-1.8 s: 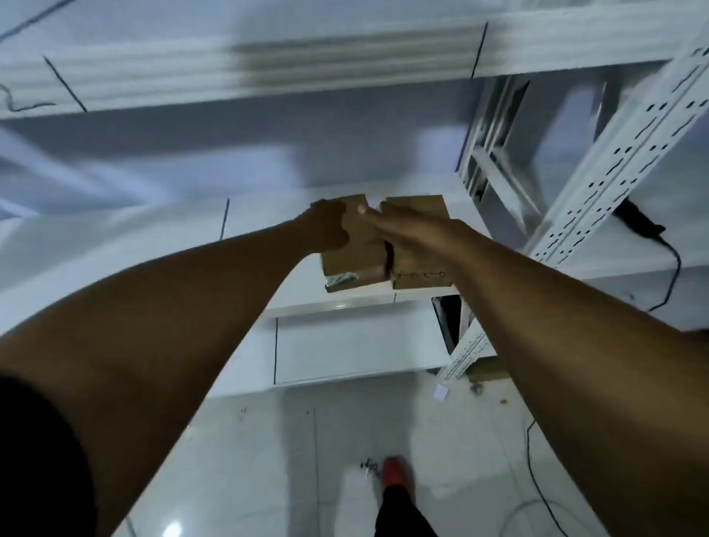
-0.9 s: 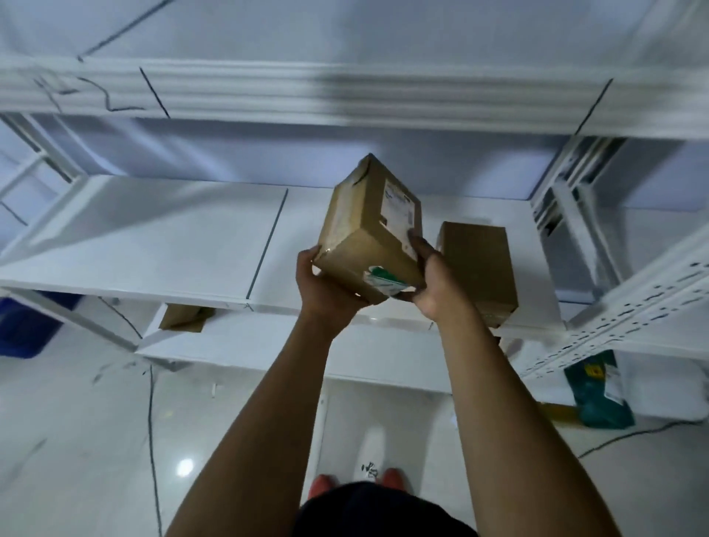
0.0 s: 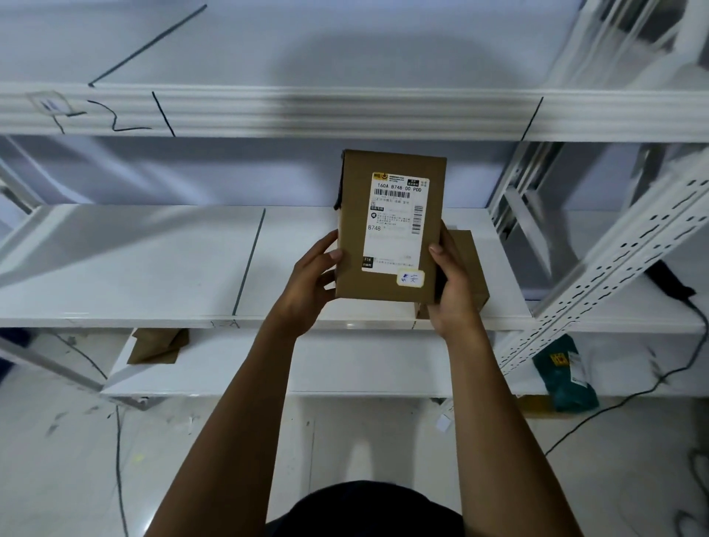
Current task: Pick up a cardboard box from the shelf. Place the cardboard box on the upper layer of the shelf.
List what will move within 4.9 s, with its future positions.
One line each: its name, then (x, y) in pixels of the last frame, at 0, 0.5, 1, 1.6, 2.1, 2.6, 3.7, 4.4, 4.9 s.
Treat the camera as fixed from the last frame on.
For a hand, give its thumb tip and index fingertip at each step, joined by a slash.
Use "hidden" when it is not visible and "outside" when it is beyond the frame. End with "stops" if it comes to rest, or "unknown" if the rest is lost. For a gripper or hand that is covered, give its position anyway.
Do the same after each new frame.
cardboard box with green and white tape: (390, 226) (394, 221) (395, 220) (390, 220) (238, 272) outside outside outside outside
left hand: (341, 251)/(342, 235) (346, 251)/(347, 235) (347, 247)/(349, 235) (341, 246)/(345, 231) (183, 308)/(182, 282) outside outside outside outside
right hand: (426, 246)/(425, 223) (433, 241)/(434, 216) (434, 241)/(433, 213) (426, 239)/(429, 211) (271, 278)/(265, 253) outside outside outside outside

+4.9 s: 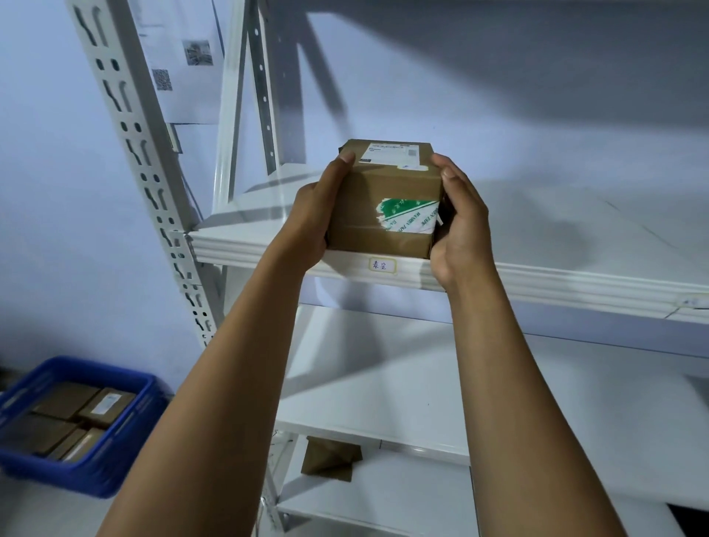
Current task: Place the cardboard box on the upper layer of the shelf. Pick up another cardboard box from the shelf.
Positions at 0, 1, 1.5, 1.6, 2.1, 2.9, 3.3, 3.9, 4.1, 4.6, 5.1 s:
cardboard box with green and white tape: (385, 198) (363, 187) stops
left hand: (356, 153)/(369, 178) (299, 195)/(281, 186) (677, 321)/(619, 288) outside outside outside outside outside outside outside outside
right hand: (440, 177)/(432, 161) (497, 200)/(487, 184) outside outside outside outside outside outside outside outside outside

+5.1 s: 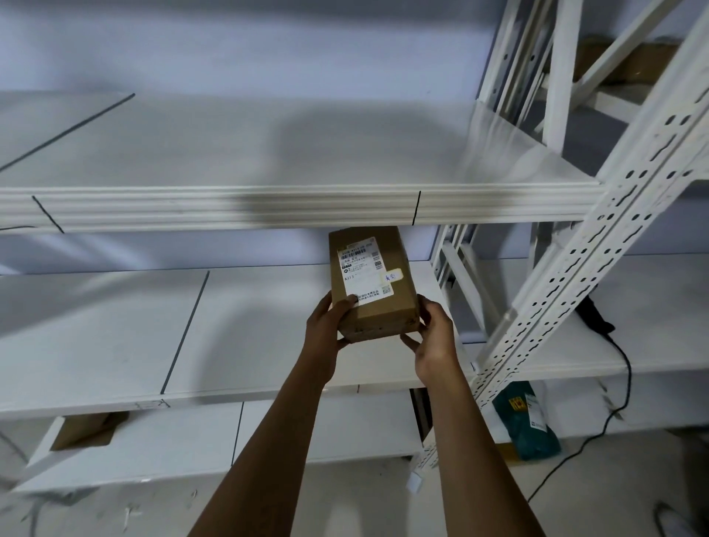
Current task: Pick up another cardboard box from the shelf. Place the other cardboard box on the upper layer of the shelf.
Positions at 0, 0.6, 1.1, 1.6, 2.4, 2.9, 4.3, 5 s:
cardboard box with handwritten numbers: (373, 282) (383, 278) (385, 282) (391, 281) (387, 295) (324, 312) outside outside
left hand: (354, 300)/(347, 290) (364, 302)/(348, 270) (361, 312)/(346, 276) (367, 309)/(351, 275) (363, 336)/(346, 302) (302, 365)/(283, 323) outside outside
right hand: (420, 303)/(407, 297) (414, 301)/(405, 289) (415, 308)/(407, 292) (420, 308)/(413, 292) (422, 333)/(410, 314) (366, 347)/(362, 320) outside outside

